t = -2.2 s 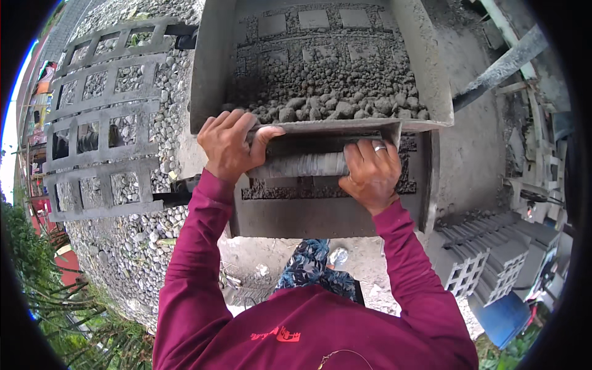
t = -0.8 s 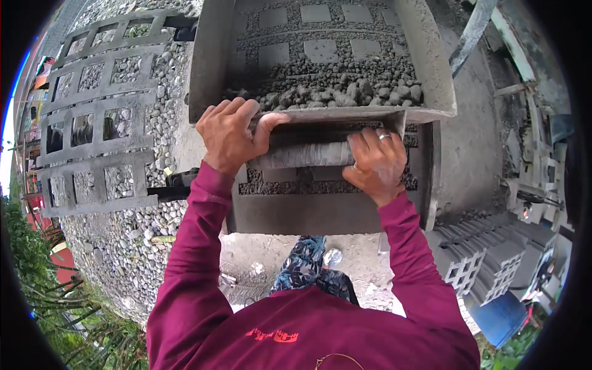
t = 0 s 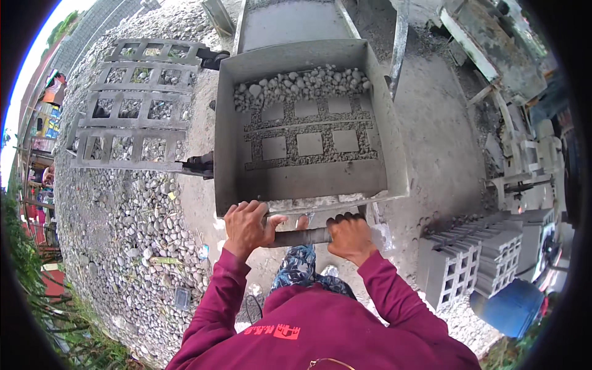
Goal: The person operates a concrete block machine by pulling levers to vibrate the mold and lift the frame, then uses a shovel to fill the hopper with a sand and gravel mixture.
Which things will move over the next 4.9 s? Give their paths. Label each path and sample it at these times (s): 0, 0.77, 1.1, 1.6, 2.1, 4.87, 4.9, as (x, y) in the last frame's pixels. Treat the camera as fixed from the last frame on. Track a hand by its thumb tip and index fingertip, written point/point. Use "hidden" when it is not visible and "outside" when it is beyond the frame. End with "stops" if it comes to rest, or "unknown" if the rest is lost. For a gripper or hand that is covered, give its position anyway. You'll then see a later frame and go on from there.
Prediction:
metal hopper box with wrapped handle: (310, 129) (296, 57) (295, 27) (312, 127) (304, 98) (304, 118) (304, 121)
left hand: (284, 174)/(263, 175) (278, 80)/(262, 83) (282, 45)/(264, 48) (282, 193)/(265, 193) (280, 145)/(260, 149) (282, 185)/(265, 191) (281, 187)/(265, 191)
right hand: (332, 220)/(333, 213) (328, 107)/(328, 102) (324, 69)/(321, 65) (336, 222)/(337, 216) (331, 179)/(331, 164) (336, 211)/(336, 203) (337, 212)/(336, 203)

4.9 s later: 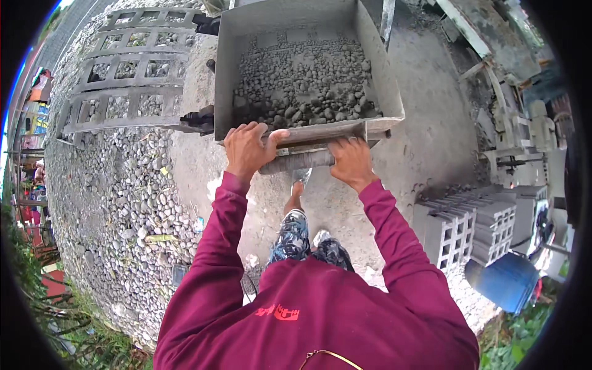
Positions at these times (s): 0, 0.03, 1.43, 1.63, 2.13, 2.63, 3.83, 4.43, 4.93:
metal hopper box with wrapped handle: (303, 72) (304, 75) (308, 100) (309, 82) (300, 49) (295, 31) outside outside outside
hinged metal grid press lid: (131, 69) (131, 69) (131, 69) (131, 69) (131, 69) (131, 69) (131, 69) (131, 69) (134, 55)
left hand: (282, 137)/(265, 144) (281, 140)/(265, 145) (287, 155)/(267, 156) (285, 146)/(265, 150) (281, 109)/(261, 114) (283, 92)/(258, 94) outside/(258, 3) (66, 169)/(74, 168) (59, 121)/(52, 117)
right hand: (337, 167)/(336, 159) (337, 168)/(336, 159) (340, 194)/(338, 186) (338, 172)/(337, 164) (334, 145)/(332, 133) (329, 123)/(331, 111) (315, 22)/(312, 18) outside (350, 154)/(351, 140)

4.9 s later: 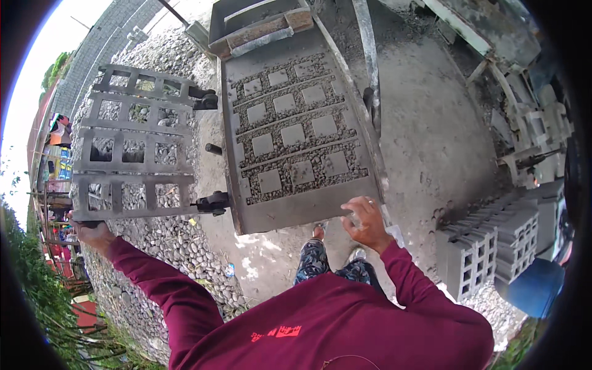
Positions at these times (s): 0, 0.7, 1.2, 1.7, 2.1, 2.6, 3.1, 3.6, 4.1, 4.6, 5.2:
metal hopper box with wrapped handle: (259, 20) (259, 20) (259, 20) (259, 20) (259, 20) (259, 30) (259, 39) (258, 36) (259, 19) stops
hinged metal grid press lid: (137, 143) (296, 128) (294, 130) (292, 136) (290, 133) (287, 112) (287, 112) (287, 112) (288, 124) (290, 126) (291, 121)
left hand: (85, 212)/(78, 206) (360, 122)/(350, 115) (355, 115)/(333, 110) (353, 126)/(334, 123) (353, 122)/(338, 117) (278, 43)/(269, 38) (273, 30)/(267, 27) (265, 27)/(261, 24) (354, 117)/(334, 127) (355, 126)/(336, 127) (356, 129)/(336, 132)
right hand: (344, 221)/(343, 208) (414, 262)/(418, 258) (345, 66)/(348, 68) (300, 49)/(307, 54) (302, 51)/(311, 55) (297, 55)/(313, 58) (298, 52)/(311, 56) (296, 53)/(309, 57) (297, 53)/(311, 57) (298, 53)/(311, 57) (316, 65)/(327, 69)

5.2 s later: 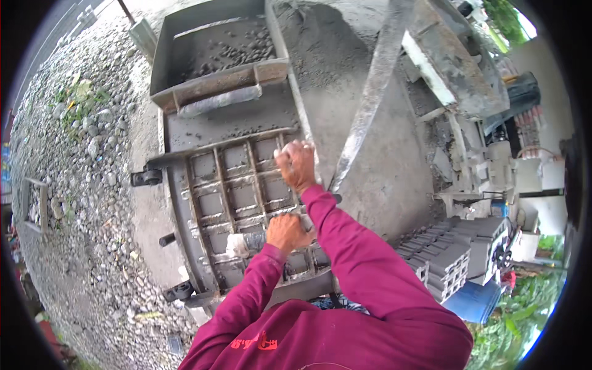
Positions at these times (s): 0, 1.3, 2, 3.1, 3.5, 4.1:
hinged metal grid press lid: (245, 208) (90, 223) (76, 234) (93, 253) stops
long metal lever bar: (375, 88) (375, 88) (375, 88) (353, 120) (364, 121) (405, 257)
left hand: (316, 233)/(295, 229) (48, 288)/(49, 267) (81, 326)/(80, 307) (253, 185)/(248, 180) (278, 318)/(275, 313) (293, 339)/(293, 336)
right hand: (280, 158)/(291, 163) (519, 281)/(526, 270) (402, 279)/(401, 279) (347, 57)/(357, 63) (350, 74)/(350, 72) (422, 245)/(431, 207)

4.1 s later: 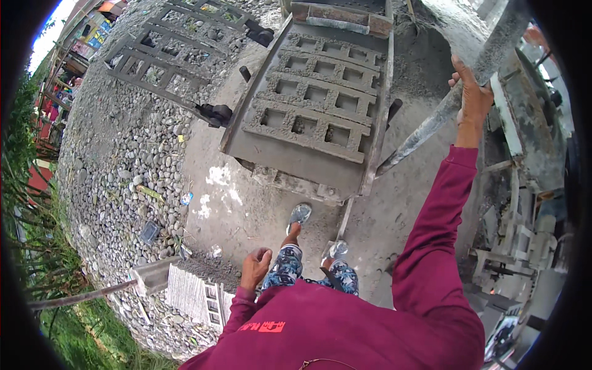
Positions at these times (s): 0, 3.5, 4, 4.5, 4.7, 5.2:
long metal lever bar: (453, 100) (469, 107) (528, 85) (516, 38) (521, 112) (447, 285)
left hand: (270, 252)/(272, 253) (248, 266)/(253, 265) unknown

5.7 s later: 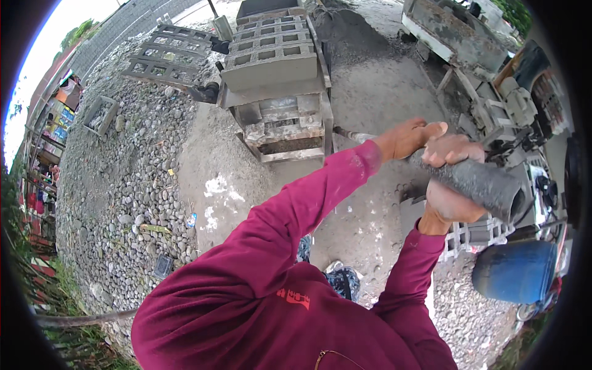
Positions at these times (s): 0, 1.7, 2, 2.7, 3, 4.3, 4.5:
long metal lever bar: (416, 155) (356, 221) (355, 209) (355, 209) (355, 209) hidden hidden
left hand: (442, 128)/(429, 150) (285, 212)/(284, 211) (298, 215)/(295, 215) (341, 165)/(336, 170) (352, 137)/(349, 142) (327, 18)/(329, 21) (339, 27)/(339, 29)
right hand: (504, 210)/(451, 159) (348, 292)/(356, 293) (339, 303)/(339, 306) (392, 249)/(390, 257) (441, 174)/(440, 178) (397, 45)/(398, 49) (349, 3)/(350, 5)

